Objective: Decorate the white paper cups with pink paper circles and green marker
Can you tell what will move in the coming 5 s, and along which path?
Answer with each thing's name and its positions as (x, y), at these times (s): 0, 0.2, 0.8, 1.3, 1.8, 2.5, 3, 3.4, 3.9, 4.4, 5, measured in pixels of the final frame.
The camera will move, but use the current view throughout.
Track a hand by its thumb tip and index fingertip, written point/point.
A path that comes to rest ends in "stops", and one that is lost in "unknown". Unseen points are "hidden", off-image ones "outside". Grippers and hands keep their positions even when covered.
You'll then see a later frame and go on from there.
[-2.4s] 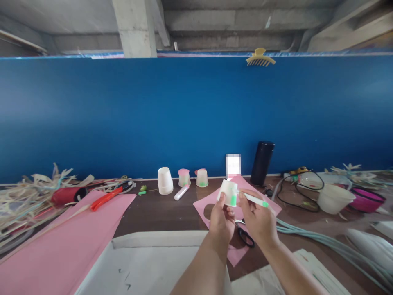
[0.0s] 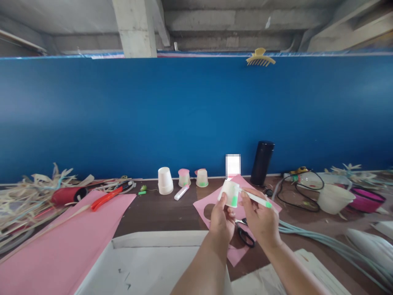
white paper cup with green patch: (230, 193) (230, 193) (229, 194) (229, 194) (221, 190) (224, 190) (231, 189) (234, 187) (234, 186) (233, 187) (221, 185)
white and green marker: (258, 200) (258, 199) (255, 200) (254, 200) (257, 201) (248, 199) (253, 201) (258, 203) (258, 202) (256, 201) (249, 202)
left hand: (224, 194)/(226, 196) (224, 194)/(225, 196) (223, 193)/(225, 195) (223, 193)/(224, 195) (214, 192)/(217, 193) (214, 192)/(218, 195) (221, 193)/(224, 195) (228, 199)/(227, 198) (232, 199)/(230, 197) (231, 200)/(230, 199) (223, 197)/(223, 196)

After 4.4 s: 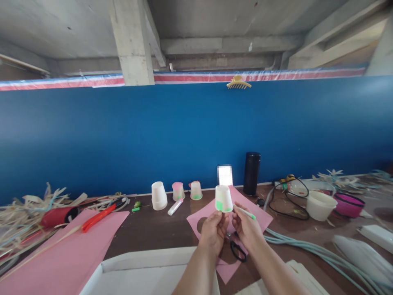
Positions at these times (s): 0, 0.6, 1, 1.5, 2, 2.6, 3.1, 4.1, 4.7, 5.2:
white paper cup with green patch: (223, 199) (212, 197) (213, 197) (213, 197) (212, 197) (211, 198) (210, 197) (181, 196) (179, 210) (179, 213)
white and green marker: (245, 212) (239, 214) (236, 213) (236, 212) (235, 209) (235, 210) (235, 210) (235, 211) (232, 212) (230, 213)
left hand: (222, 212)/(221, 212) (215, 210)/(214, 208) (215, 210)/(215, 208) (215, 209)/(214, 208) (214, 210)/(213, 209) (215, 210)/(214, 208) (215, 210)/(214, 208) (183, 208)/(182, 206) (180, 222)/(180, 220) (180, 224)/(179, 221)
right hand: (233, 207)/(237, 202) (231, 207)/(231, 203) (230, 208)/(229, 204) (230, 207)/(230, 201) (230, 207)/(229, 202) (229, 208)/(228, 201) (230, 207)/(229, 200) (230, 208)/(229, 200) (227, 210)/(226, 201) (225, 211)/(223, 203)

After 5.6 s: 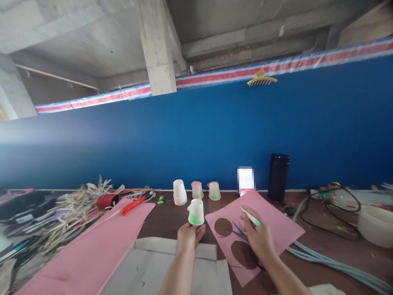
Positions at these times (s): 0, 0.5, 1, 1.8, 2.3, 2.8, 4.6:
white and green marker: (251, 216) (251, 216) (251, 216) (264, 212) (273, 216) (277, 219) (279, 231)
left hand: (199, 224)/(197, 219) (200, 225)/(197, 221) (199, 225)/(190, 219) (221, 222)/(222, 211) (220, 224)/(221, 215) (225, 230)/(233, 226) (229, 242)/(231, 241)
right hand: (244, 215)/(243, 207) (244, 214)/(243, 208) (244, 214)/(243, 207) (257, 208)/(254, 205) (267, 209)/(268, 215) (278, 225)/(278, 217) (285, 216)/(289, 211)

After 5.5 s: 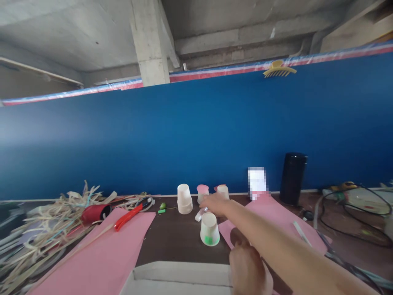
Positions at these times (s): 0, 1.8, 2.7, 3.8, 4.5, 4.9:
white paper cup with green patch: (209, 229) (209, 229) (209, 225) (231, 222) (274, 242) (253, 228)
white and green marker: (303, 235) (303, 235) (303, 235) (307, 225) (325, 231) (318, 228)
pink paper sheet with circular cutouts: (270, 225) (270, 225) (270, 225) (270, 225) (273, 246) (271, 251)
left hand: (259, 251)/(261, 237) (260, 258)/(258, 245) (221, 226)/(197, 216) (245, 228)/(227, 211) (279, 231)/(276, 234) (252, 220)/(247, 215)

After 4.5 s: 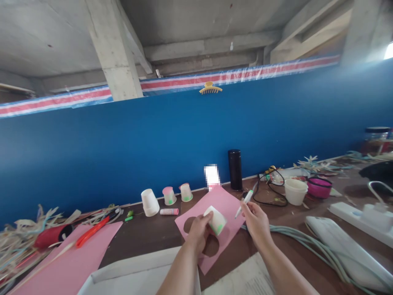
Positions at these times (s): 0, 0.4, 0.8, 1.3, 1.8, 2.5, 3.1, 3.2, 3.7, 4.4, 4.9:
white paper cup with green patch: (215, 220) (199, 213) (198, 215) (205, 220) (208, 224) (211, 227) stops
white and green marker: (244, 204) (240, 203) (231, 206) (230, 206) (230, 206) (229, 207) (229, 209) (228, 209) (228, 209) (225, 210) (219, 181)
left hand: (213, 211)/(215, 214) (193, 207)/(194, 204) (196, 213)/(190, 204) (204, 220)/(200, 208) (207, 225)/(203, 210) (210, 230)/(207, 214) (210, 230)/(207, 214) (211, 230)/(208, 215) (210, 228)/(207, 215) (210, 228)/(206, 215) (208, 229)/(204, 214)
right hand: (241, 201)/(241, 206) (237, 201)/(236, 206) (228, 206)/(229, 212) (227, 207)/(228, 212) (228, 207)/(229, 212) (227, 207)/(229, 213) (224, 211)/(226, 213) (223, 211)/(225, 214) (223, 211)/(224, 214) (222, 213)/(222, 216) (221, 183)/(219, 181)

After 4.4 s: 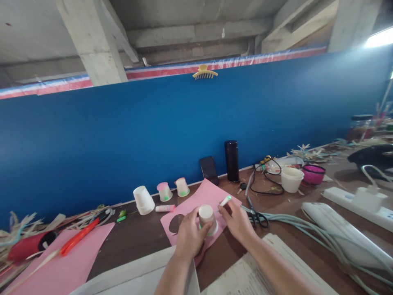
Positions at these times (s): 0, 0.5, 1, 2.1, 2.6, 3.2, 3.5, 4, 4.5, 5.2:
white and green marker: (224, 202) (216, 174) (212, 176) (217, 163) (228, 177) (223, 196) (224, 197) (225, 197) (225, 199) (223, 201)
right hand: (221, 206)/(221, 209) (218, 176)/(215, 174) (216, 177)/(211, 175) (217, 166)/(216, 163) (224, 176)/(224, 179) (219, 198)/(220, 199) (221, 199)/(221, 199) (221, 199)/(221, 200) (221, 201)/(222, 203) (219, 205)/(222, 209)

